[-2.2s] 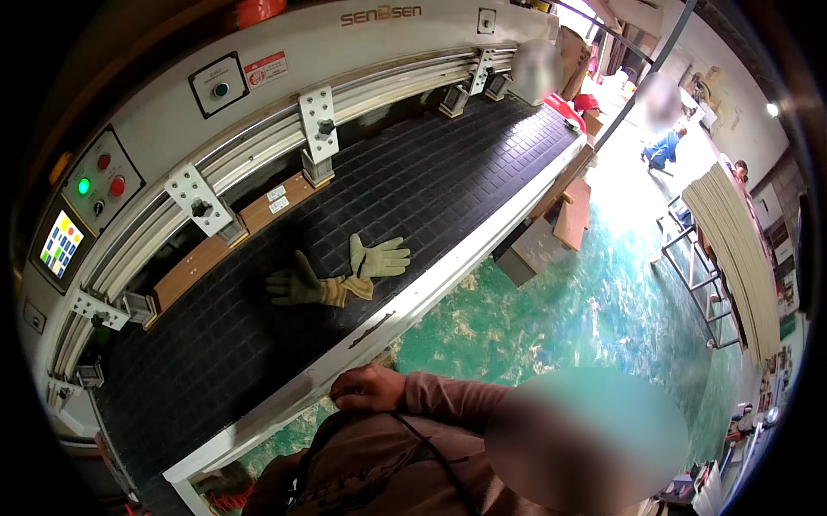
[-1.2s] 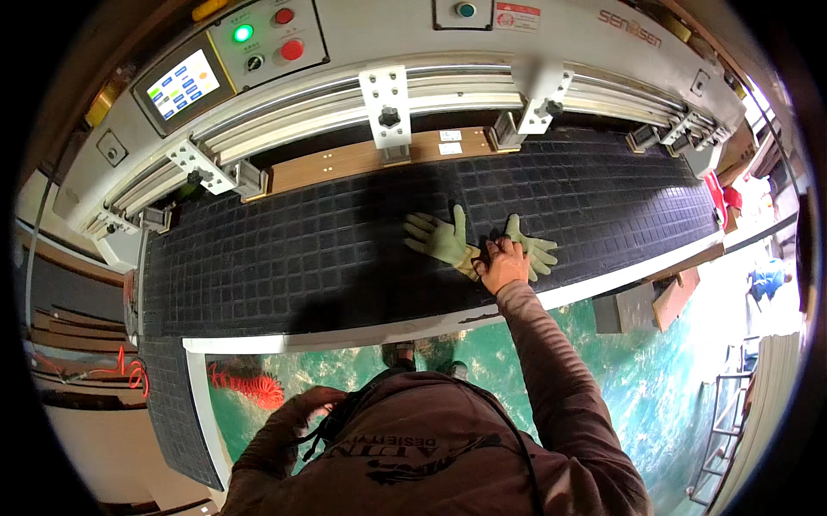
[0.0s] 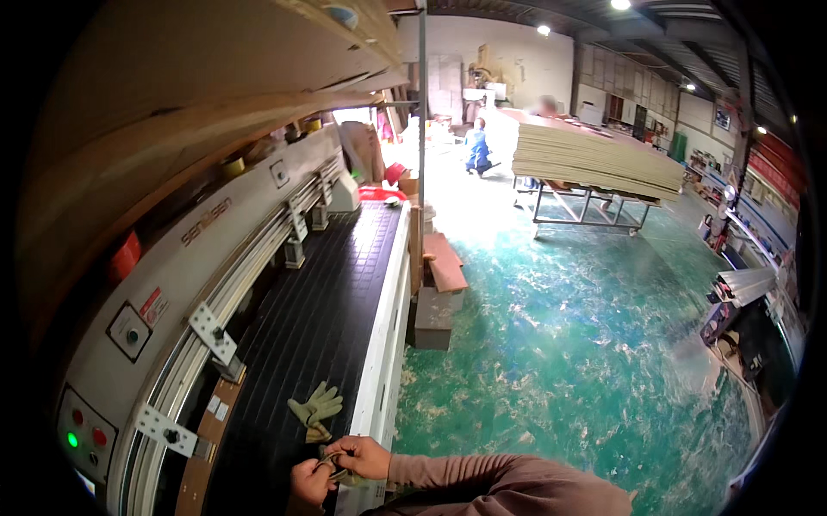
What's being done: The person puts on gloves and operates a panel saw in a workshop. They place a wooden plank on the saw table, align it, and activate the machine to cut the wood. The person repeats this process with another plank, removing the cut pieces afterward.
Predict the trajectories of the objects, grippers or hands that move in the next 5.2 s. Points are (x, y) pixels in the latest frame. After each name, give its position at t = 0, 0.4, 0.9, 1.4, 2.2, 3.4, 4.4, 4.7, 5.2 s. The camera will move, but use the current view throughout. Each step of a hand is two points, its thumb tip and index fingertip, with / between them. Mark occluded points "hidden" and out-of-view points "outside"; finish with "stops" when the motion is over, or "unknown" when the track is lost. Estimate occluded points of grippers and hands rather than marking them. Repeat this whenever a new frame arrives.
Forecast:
green work glove: (333, 463) (368, 470) (419, 389) (443, 381) (414, 380) (433, 406) hidden hidden hidden
green work glove: (317, 410) (317, 410) (317, 410) (317, 410) (317, 410) (317, 410) (347, 397) (429, 387) (449, 378)
left hand: (328, 462)/(332, 473) (353, 432)/(362, 443) (442, 427)/(436, 430) (470, 425)/(454, 431) (459, 431)/(442, 437) (436, 419)/(427, 422) (349, 406)/(348, 397) (415, 416)/(407, 400) (423, 403)/(425, 393)
right hand: (338, 459)/(326, 450) (366, 450)/(360, 446) (405, 386)/(399, 394) (430, 376)/(416, 359) (409, 351)/(381, 361) (424, 408)/(420, 404) (427, 435)/(423, 436) (435, 384)/(424, 379) (465, 369)/(446, 365)

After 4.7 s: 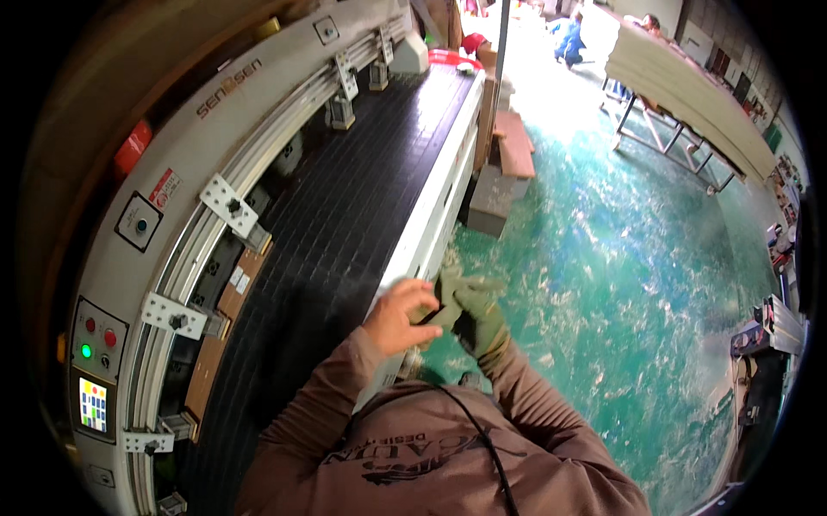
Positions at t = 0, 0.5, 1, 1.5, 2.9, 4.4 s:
green work glove: (455, 297) (482, 293) (416, 294) (448, 339) (457, 321) (470, 271)
left hand: (432, 326)/(427, 303) (445, 311)/(452, 297) (406, 281)/(413, 276) (465, 330)/(453, 321) (466, 338)/(468, 327) (464, 220)/(490, 240)
right hand: (464, 293)/(454, 282) (503, 288)/(483, 275) (484, 312)/(471, 310) (462, 325)/(440, 318) (467, 324)/(465, 312) (449, 341)/(450, 326)

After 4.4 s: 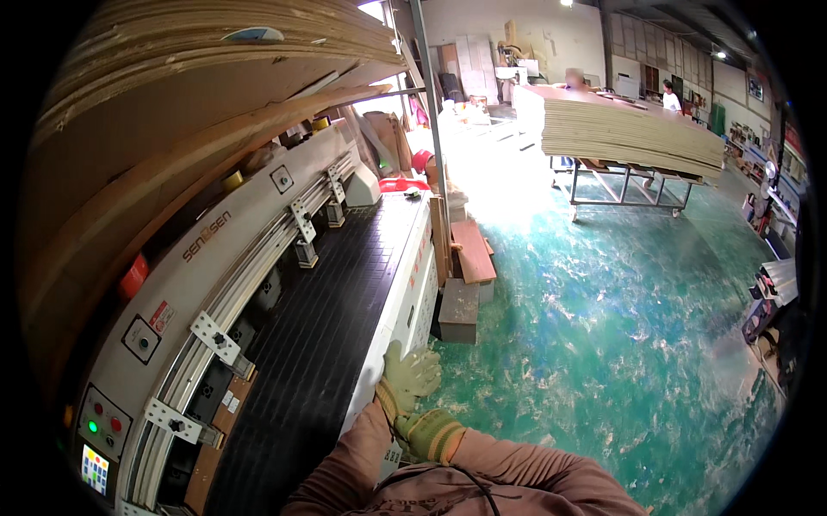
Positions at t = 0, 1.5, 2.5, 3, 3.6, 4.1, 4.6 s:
narrow wooden plank with white label: hidden (430, 217) (433, 228) (448, 198) (394, 268) (408, 479) (341, 506)
left hand: (399, 338)/(430, 350) (420, 271)/(403, 263) (408, 300)/(386, 284) (419, 278)/(396, 279) (420, 323)/(368, 315) (428, 508)/(412, 512) outside
right hand: (401, 438)/(401, 425) (466, 264)/(467, 259) (435, 216)/(437, 213) (456, 165)/(453, 161) (402, 113)/(393, 107) (348, 332)/(348, 337) (303, 396)/(305, 393)

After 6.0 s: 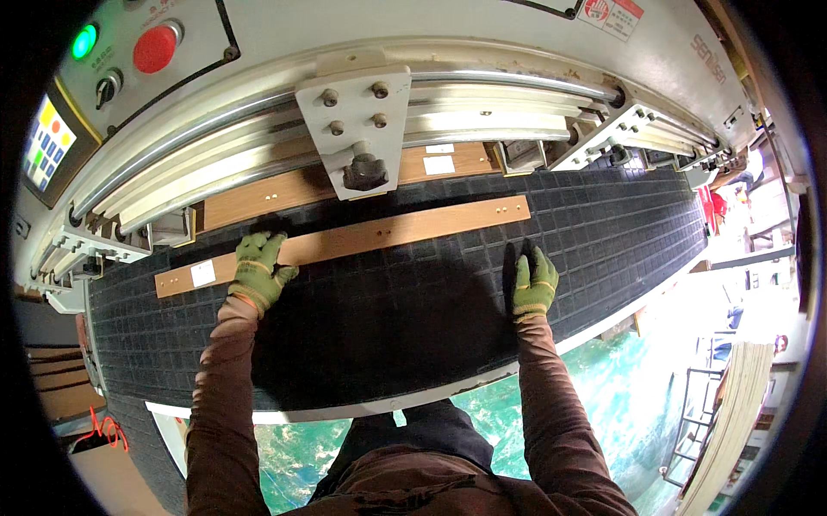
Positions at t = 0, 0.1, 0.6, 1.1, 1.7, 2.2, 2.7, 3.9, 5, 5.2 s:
narrow wooden plank with white label: (342, 240) (345, 232) (321, 204) (333, 200) (330, 192) (337, 196) (329, 198) (321, 194) (325, 195) (330, 194)
left hand: (290, 273)/(281, 238) (288, 264)/(279, 230) (285, 235)/(274, 202) (315, 224)/(303, 192) (292, 215)/(283, 209) (286, 213)/(270, 204) (287, 213)/(275, 205) (274, 210)/(262, 205) (291, 216)/(286, 203) (295, 215)/(291, 202)

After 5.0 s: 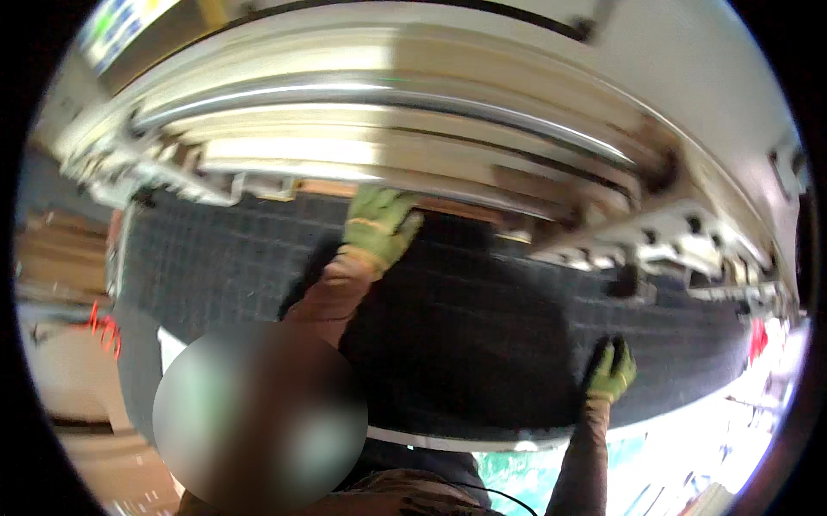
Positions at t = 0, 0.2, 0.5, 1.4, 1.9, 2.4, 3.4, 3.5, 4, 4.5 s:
narrow wooden plank with white label: (459, 209) (463, 209) (442, 207) (434, 204) (463, 207) (464, 205) (452, 208) (452, 207) (457, 205) (465, 199)
left hand: (411, 216)/(412, 200) (415, 217)/(417, 201) (407, 218)/(408, 202) (414, 218)/(410, 201) (421, 218)/(418, 192) (425, 220)/(417, 188) (419, 215)/(417, 193) (423, 213)/(421, 194) (421, 210)/(428, 184) (427, 204)/(434, 176)

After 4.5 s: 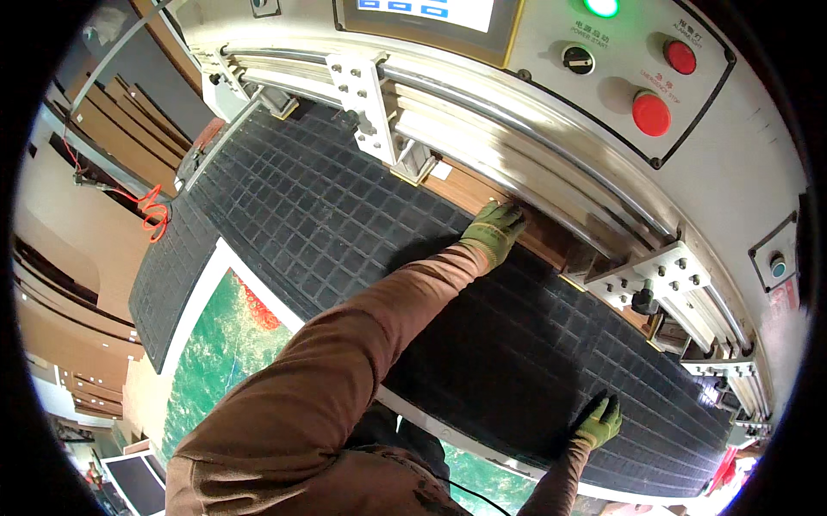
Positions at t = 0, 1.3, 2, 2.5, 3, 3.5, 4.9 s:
narrow wooden plank with white label: (543, 245) (535, 245) (536, 247) (521, 233) (538, 250) stops
left hand: (513, 237)/(527, 219) (500, 228)/(510, 212) (497, 231)/(508, 215) (500, 222)/(512, 206) (500, 231)/(513, 214) (494, 229)/(508, 213) (500, 245)/(512, 220)
right hand: (605, 401)/(615, 401) (599, 400)/(612, 399) (607, 402)/(619, 400) (740, 320)/(766, 301) (741, 302)/(774, 288) (750, 287)/(774, 262) (573, 413)/(596, 408)

